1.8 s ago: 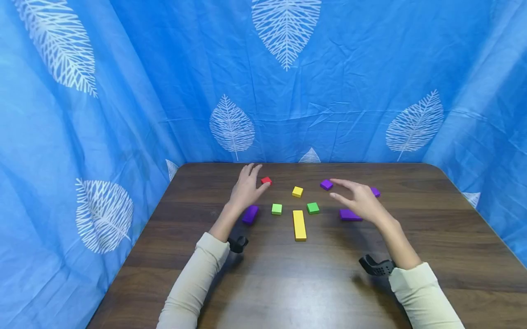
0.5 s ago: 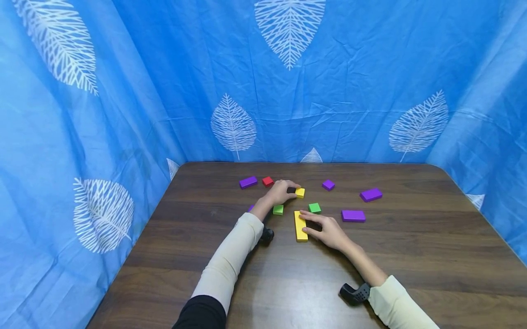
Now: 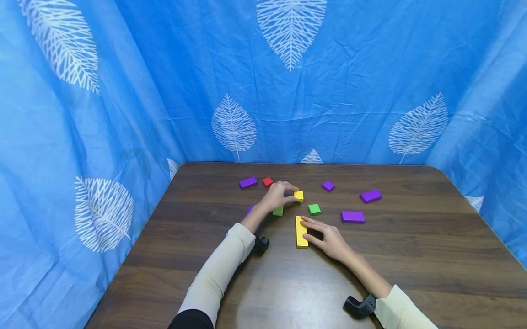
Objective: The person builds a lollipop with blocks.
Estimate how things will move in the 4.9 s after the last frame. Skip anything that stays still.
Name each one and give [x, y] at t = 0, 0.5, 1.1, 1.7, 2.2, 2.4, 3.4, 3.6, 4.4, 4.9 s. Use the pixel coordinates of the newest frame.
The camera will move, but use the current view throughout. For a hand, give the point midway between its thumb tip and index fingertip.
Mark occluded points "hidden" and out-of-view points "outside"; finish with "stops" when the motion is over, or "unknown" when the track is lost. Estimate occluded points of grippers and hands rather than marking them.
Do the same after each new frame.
long yellow block: [301, 232] [303, 245] [303, 249] [302, 247] stops
small yellow square block: [298, 196] [299, 215] [299, 223] stops
left hand: [300, 195] [301, 215] [301, 222] [301, 222] [302, 224] [302, 224] [301, 224] [300, 223] [256, 207] [253, 218]
right hand: [304, 230] [306, 244] [305, 250] stops

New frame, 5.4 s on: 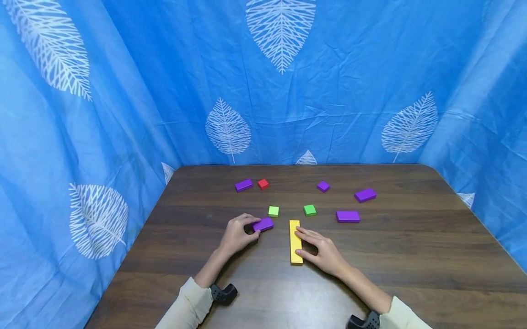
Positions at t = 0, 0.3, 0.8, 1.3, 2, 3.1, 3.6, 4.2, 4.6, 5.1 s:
purple rectangular block: [263, 225] [273, 224] [285, 217] [293, 217] stops
light green square block: [273, 211] [273, 211] [273, 211] [273, 211] [273, 211] [273, 211] [276, 206] [282, 201] [290, 203] [292, 205]
left hand: [261, 226] [271, 225] [282, 218] [290, 218] [291, 219] [289, 214] [281, 202] [284, 202] [291, 203] [294, 203]

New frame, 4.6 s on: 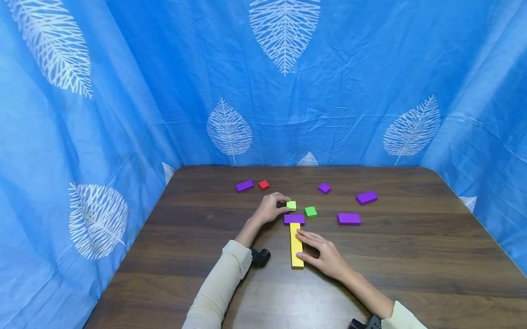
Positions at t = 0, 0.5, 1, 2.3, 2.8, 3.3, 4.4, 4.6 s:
red square block: [263, 185] [263, 185] [263, 185] [263, 185] [264, 185] [264, 185] [284, 207] [284, 206]
left hand: [292, 205] [295, 205] [300, 208] [290, 196] [268, 181] [266, 184] [286, 206] [285, 204]

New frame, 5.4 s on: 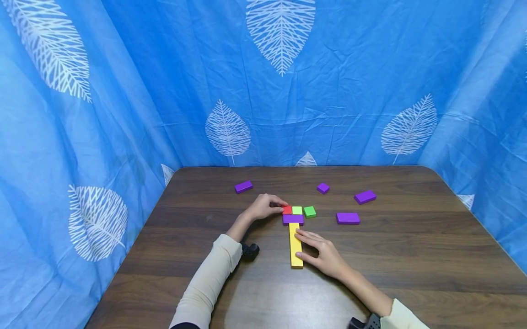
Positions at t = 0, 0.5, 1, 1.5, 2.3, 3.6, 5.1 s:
purple rectangular block: [244, 186] [244, 186] [244, 186] [244, 186] [243, 187] [271, 203] [274, 208]
left hand: [288, 208] [288, 209] [288, 209] [271, 190] [241, 186] [270, 206] [275, 207]

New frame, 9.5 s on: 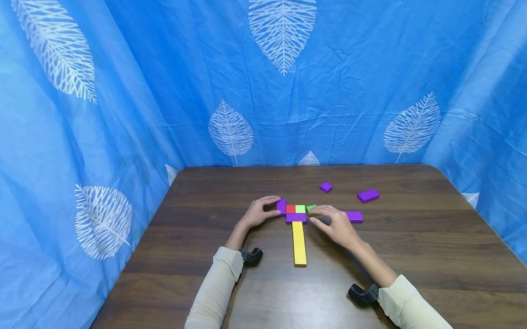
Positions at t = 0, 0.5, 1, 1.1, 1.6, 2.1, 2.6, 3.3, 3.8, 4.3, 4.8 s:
green square block: [312, 208] [312, 208] [312, 211] [312, 211] [314, 207] [310, 194] [295, 197] [293, 199] stops
right hand: [311, 217] [314, 205] [313, 210] [314, 211] [317, 207] [313, 195] [298, 196] [295, 198] stops

